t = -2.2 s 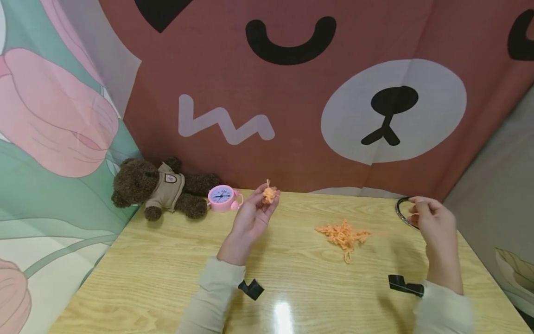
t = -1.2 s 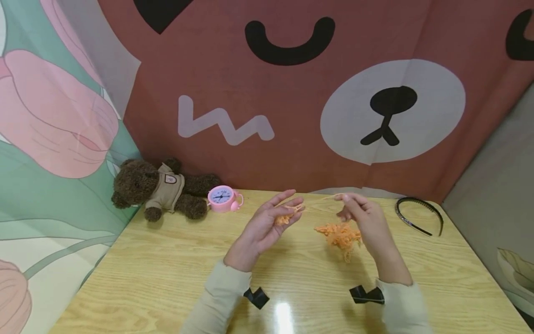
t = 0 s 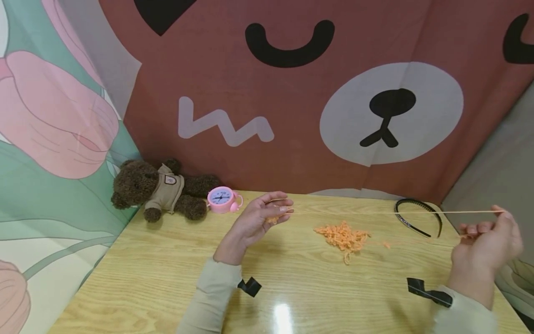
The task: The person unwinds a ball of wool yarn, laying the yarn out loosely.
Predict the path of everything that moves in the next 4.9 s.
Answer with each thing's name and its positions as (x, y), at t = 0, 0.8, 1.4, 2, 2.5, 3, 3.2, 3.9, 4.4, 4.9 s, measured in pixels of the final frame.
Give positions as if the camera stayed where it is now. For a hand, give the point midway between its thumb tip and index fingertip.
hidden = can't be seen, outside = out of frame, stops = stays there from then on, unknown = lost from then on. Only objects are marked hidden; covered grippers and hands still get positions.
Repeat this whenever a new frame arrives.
orange wool yarn ball: (272, 219) (282, 223) (294, 214) (286, 194) (270, 194) (269, 193) (266, 192) (265, 191) (273, 191) (283, 197)
left hand: (290, 204) (298, 208) (305, 215) (287, 196) (273, 190) (271, 187) (267, 187) (265, 186) (280, 191) (294, 196)
right hand: (499, 209) (319, 212) (365, 191) (381, 187) (363, 192) (422, 186) (450, 190) (432, 201) (353, 200) (293, 224)

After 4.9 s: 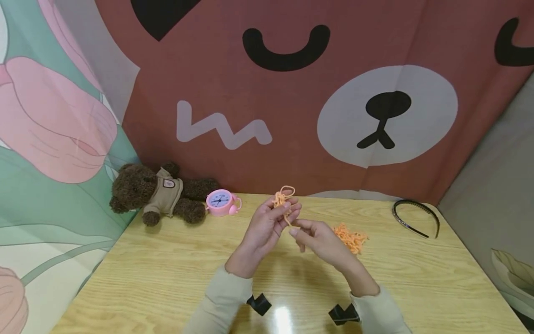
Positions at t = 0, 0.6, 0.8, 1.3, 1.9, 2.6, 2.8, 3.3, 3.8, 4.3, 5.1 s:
orange wool yarn ball: (281, 199) (267, 197) (265, 198) (264, 199) (263, 199) (257, 192) (265, 197) (279, 204) (289, 210) (287, 208) (284, 200)
left hand: (292, 197) (274, 192) (273, 190) (270, 187) (271, 190) (268, 187) (270, 186) (284, 189) (294, 198) (284, 196) (295, 201)
right hand: (291, 226) (346, 197) (371, 191) (424, 188) (411, 188) (468, 194) (440, 192) (354, 196) (295, 224) (306, 216) (321, 207)

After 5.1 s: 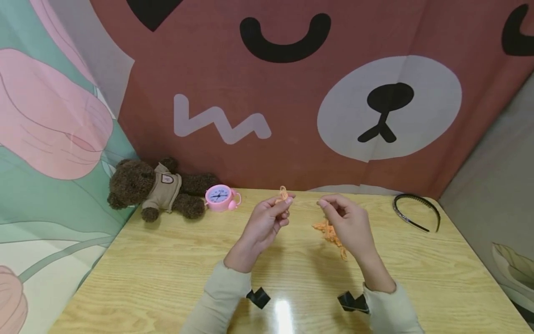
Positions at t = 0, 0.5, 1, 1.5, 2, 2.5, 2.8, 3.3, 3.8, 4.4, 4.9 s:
orange wool yarn ball: (284, 196) (288, 197) (262, 186) (258, 186) (259, 185) (253, 186) (253, 186) (267, 187) (283, 195) (283, 199) (275, 195)
left hand: (295, 197) (288, 196) (262, 183) (258, 184) (256, 182) (252, 185) (255, 185) (269, 187) (285, 194) (280, 192) (279, 190)
right hand: (321, 203) (352, 190) (373, 185) (422, 183) (406, 183) (414, 183) (422, 184) (397, 191) (327, 197) (307, 213) (327, 203)

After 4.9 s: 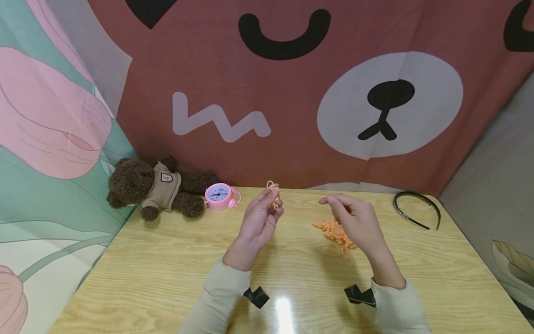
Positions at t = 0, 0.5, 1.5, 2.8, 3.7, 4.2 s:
orange wool yarn ball: (275, 194) (280, 192) (259, 183) (291, 201) (261, 195) (336, 190)
left hand: (279, 188) (277, 187) (251, 177) (292, 189) (260, 177) (241, 171)
right hand: (327, 201) (370, 185) (479, 190) (304, 217) (381, 189) (423, 187)

